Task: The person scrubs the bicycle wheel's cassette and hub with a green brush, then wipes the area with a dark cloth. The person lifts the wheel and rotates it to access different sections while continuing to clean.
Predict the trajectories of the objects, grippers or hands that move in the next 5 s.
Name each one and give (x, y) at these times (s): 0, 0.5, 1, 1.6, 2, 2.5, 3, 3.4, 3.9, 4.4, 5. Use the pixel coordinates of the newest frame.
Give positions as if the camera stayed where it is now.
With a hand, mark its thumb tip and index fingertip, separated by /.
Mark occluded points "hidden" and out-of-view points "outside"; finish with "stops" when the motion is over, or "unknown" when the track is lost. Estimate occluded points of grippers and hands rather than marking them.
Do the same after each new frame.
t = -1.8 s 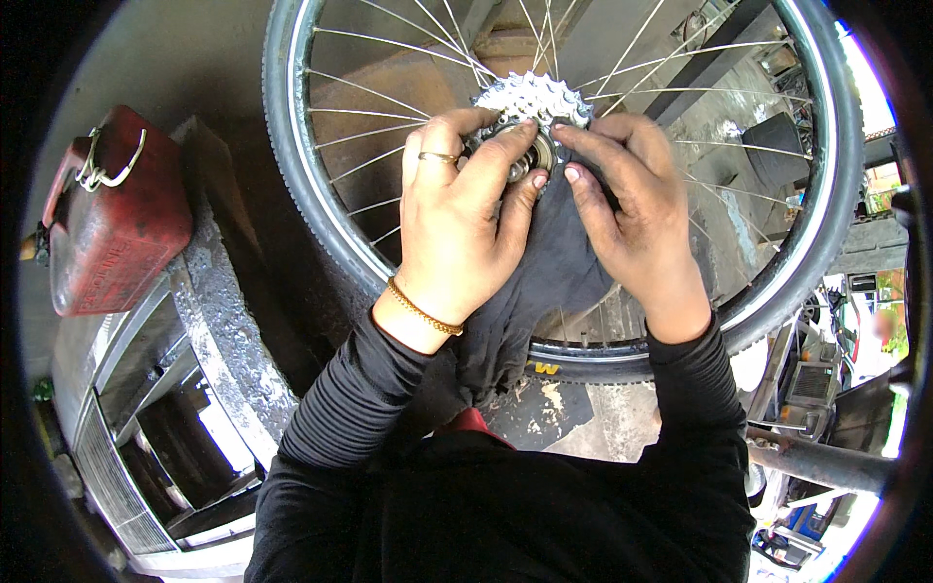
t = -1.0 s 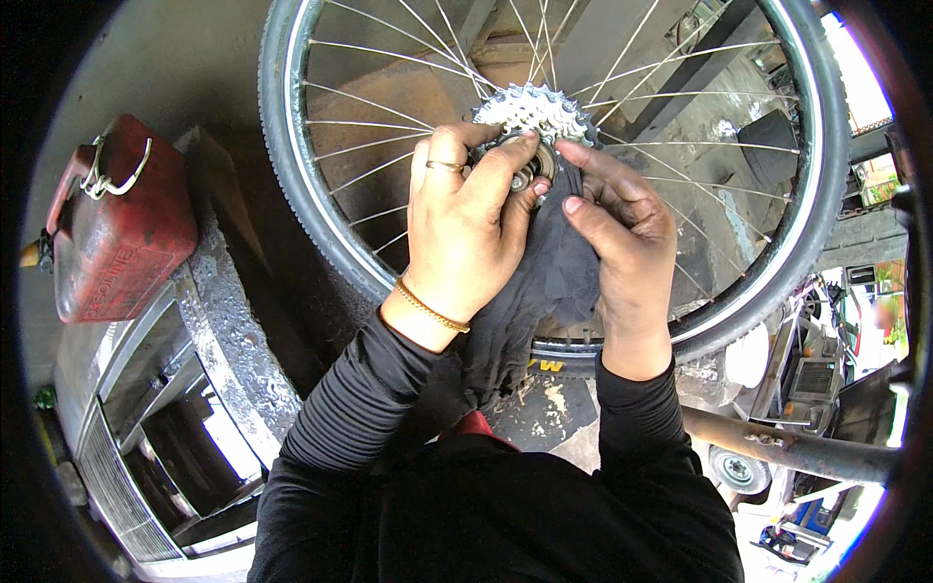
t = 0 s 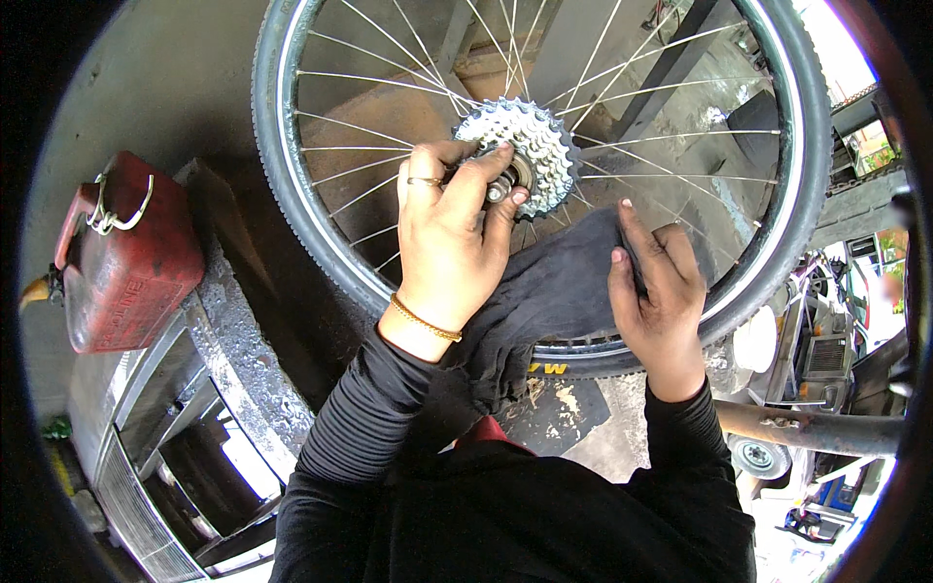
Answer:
dark cloth: (547, 291) (554, 298) (556, 273) (546, 292) (530, 301) (507, 311) (501, 311) (499, 291) (486, 281) (485, 277) (479, 278)
bicycle wheel with silver cassette: (522, 154) (524, 154) (521, 150) (514, 157) (514, 157) (514, 157) (514, 157) (514, 157) (511, 151) (504, 147) (505, 145)
left hand: (508, 196)/(505, 153) (515, 203)/(499, 150) (504, 213)/(498, 153) (497, 255)/(501, 257) (505, 264)/(492, 253) (480, 242)/(473, 248) (473, 240)/(473, 258) (461, 201)/(447, 217) (452, 166)/(433, 175) (446, 178)/(436, 184) (432, 177)/(422, 186)
right hand: (626, 258)/(623, 208) (624, 253)/(634, 245) (566, 180)/(578, 164) (565, 204)/(578, 195) (569, 202)/(586, 220) (564, 250)/(580, 246) (565, 200)/(572, 225) (568, 193)/(585, 212) (549, 177)/(575, 199) (569, 166)/(591, 188) (562, 170)/(580, 193)

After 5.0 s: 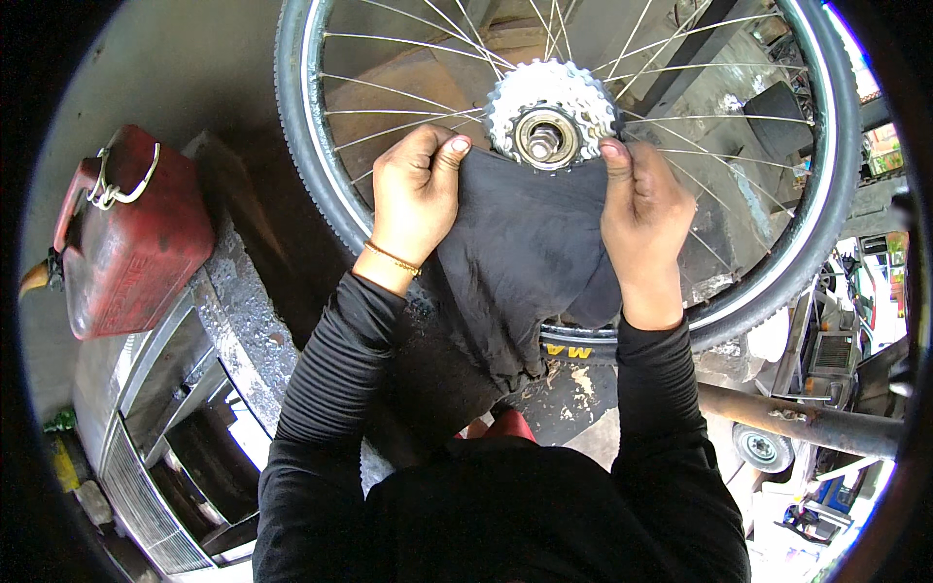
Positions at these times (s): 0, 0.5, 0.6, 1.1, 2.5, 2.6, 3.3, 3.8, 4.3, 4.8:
dark cloth: (519, 251) (539, 252) (520, 252) (532, 250) (522, 249) (511, 245) (516, 249) (534, 257) (530, 290) (534, 273)
left hand: (470, 144)/(457, 153) (489, 145)/(476, 155) (469, 138)/(460, 151) (489, 142)/(472, 149) (475, 130)/(461, 139) (463, 123)/(449, 135) (464, 135)/(452, 144) (485, 148)/(469, 157) (482, 223)/(471, 230) (479, 201)/(474, 206)
right hand: (609, 143)/(624, 168) (626, 139)/(638, 163) (609, 140)/(625, 164) (632, 139)/(643, 161) (618, 139)/(627, 161) (606, 139)/(618, 160) (616, 140)/(624, 161) (630, 154)/(640, 179) (613, 233)/(626, 244) (613, 205)/(621, 205)

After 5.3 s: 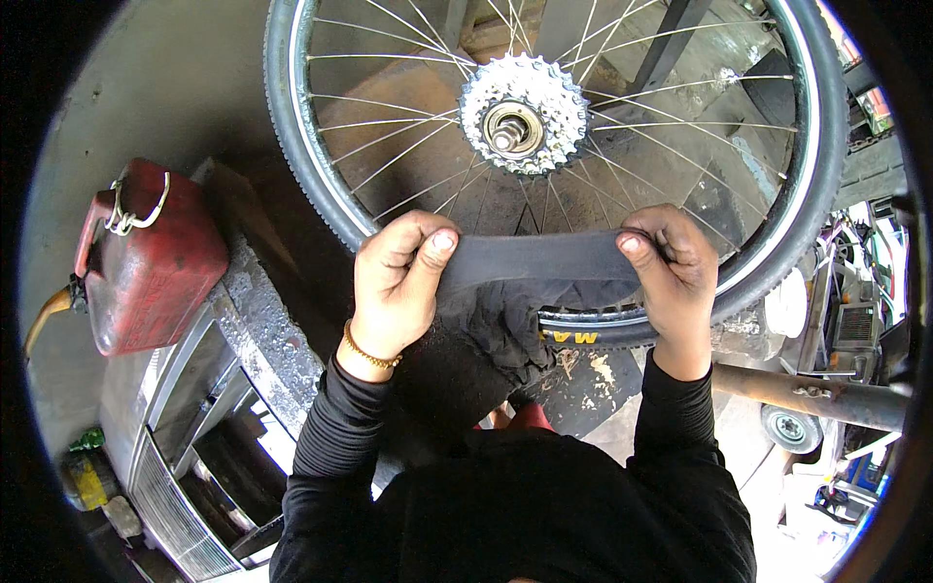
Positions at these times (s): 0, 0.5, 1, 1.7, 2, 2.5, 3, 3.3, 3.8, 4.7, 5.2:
dark cloth: (518, 284) (561, 343) (580, 390) (568, 401) (533, 366) (536, 297) (535, 260) (533, 254) stops
left hand: (453, 233)/(453, 240) (462, 323)/(453, 313) (505, 366)/(491, 356) (550, 384)/(518, 365) (493, 318)/(491, 313) (501, 236)/(484, 238) (480, 184)/(478, 194) (472, 162)/(470, 172) (474, 160)/(474, 172) (472, 175)/(471, 193) (472, 174)/(471, 194)
right hand: (617, 235)/(627, 232) (691, 315)/(702, 303) (694, 370)/(715, 348) (643, 349)/(635, 350) (590, 324)/(607, 304) (599, 187)/(603, 197) (598, 159)/(604, 158) (596, 152)/(602, 153) (608, 134)/(615, 138) (613, 145)/(623, 156) (612, 140)/(617, 153)

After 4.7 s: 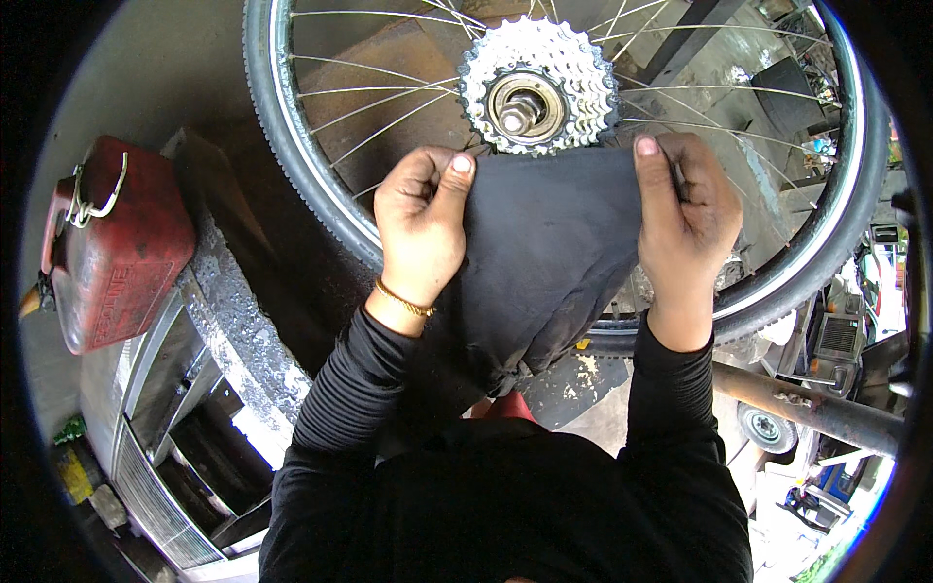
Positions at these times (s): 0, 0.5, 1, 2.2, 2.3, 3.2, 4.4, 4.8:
dark cloth: (542, 257) (540, 255) (533, 246) (520, 249) (529, 251) (523, 245) (517, 243) (543, 240)
left hand: (467, 158)/(465, 178) (468, 156)/(464, 180) (458, 139)/(455, 161) (434, 124)/(434, 141) (448, 128)/(446, 146) (448, 127)/(444, 144) (444, 128)/(440, 144) (458, 132)/(454, 150)
right hand: (640, 140)/(648, 153) (639, 134)/(642, 149) (624, 122)/(633, 133) (615, 119)/(620, 136) (635, 116)/(637, 132) (630, 112)/(633, 122) (630, 112)/(629, 124) (653, 114)/(649, 121)

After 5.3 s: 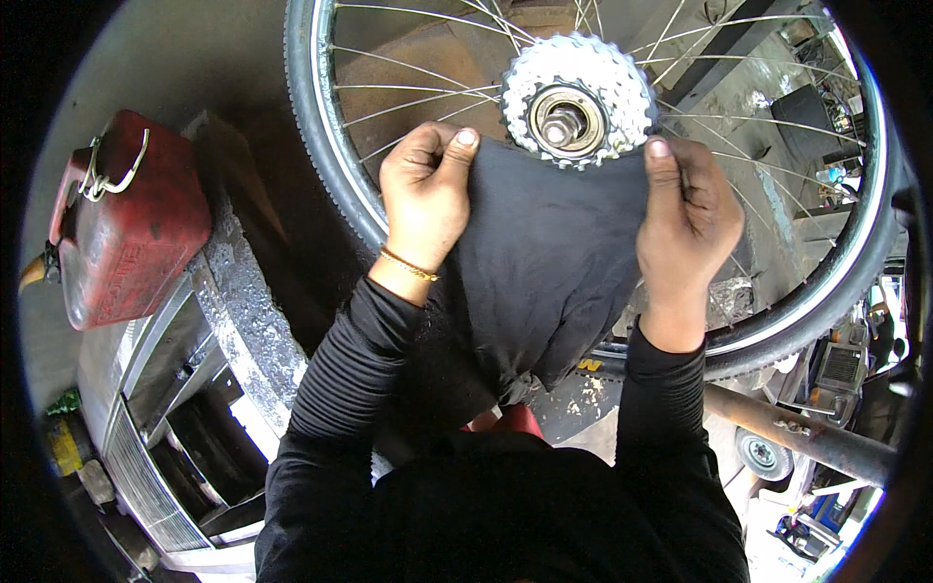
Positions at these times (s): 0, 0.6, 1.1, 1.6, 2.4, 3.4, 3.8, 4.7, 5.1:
dark cloth: (548, 259) (537, 258) (566, 257) (567, 261) (563, 289) (578, 358) (590, 306) (580, 269) (584, 266)
left hand: (480, 138)/(475, 155) (474, 132)/(469, 148) (497, 144)/(493, 159) (485, 142)/(481, 161) (479, 196)/(472, 215) (482, 285)/(493, 299) (566, 235)/(558, 221) (548, 191)/(543, 198) (546, 192)/(539, 201)
right hand: (662, 141)/(662, 150) (652, 140)/(650, 145) (690, 141)/(686, 153) (676, 145)/(674, 147) (666, 222)/(670, 230) (683, 338)/(669, 325) (637, 187)/(645, 177) (628, 152)/(647, 142) (629, 154)/(656, 148)

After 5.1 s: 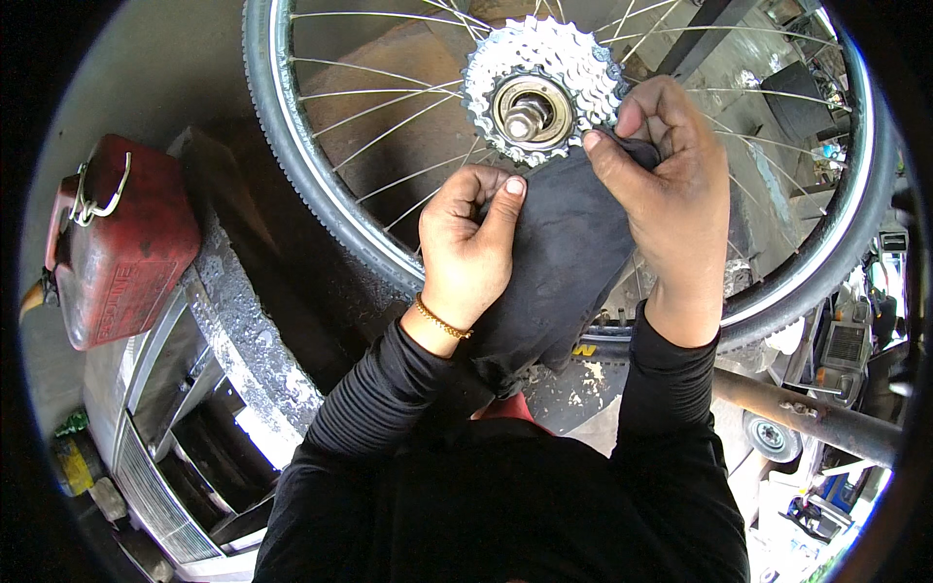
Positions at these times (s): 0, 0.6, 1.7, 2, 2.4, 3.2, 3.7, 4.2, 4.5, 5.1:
dark cloth: (560, 257) (566, 259) (571, 259) (571, 260) (562, 265) (542, 263) (536, 264) (536, 264) (538, 263) (520, 255)
left hand: (518, 184)/(512, 193) (524, 195)/(518, 200) (525, 191)/(514, 187) (523, 194)/(514, 192) (511, 200)/(506, 198) (482, 187)/(474, 187) (487, 175)/(477, 180) (475, 160)/(465, 166) (469, 152)/(461, 162) (457, 114)/(451, 122)
right hand: (597, 137)/(625, 128) (608, 139)/(644, 132) (606, 109)/(618, 96) (606, 118)/(621, 105) (609, 145)/(633, 133) (621, 157)/(630, 153) (618, 154)/(629, 154) (624, 145)/(635, 148) (628, 136)/(637, 141) (629, 132)/(642, 131)

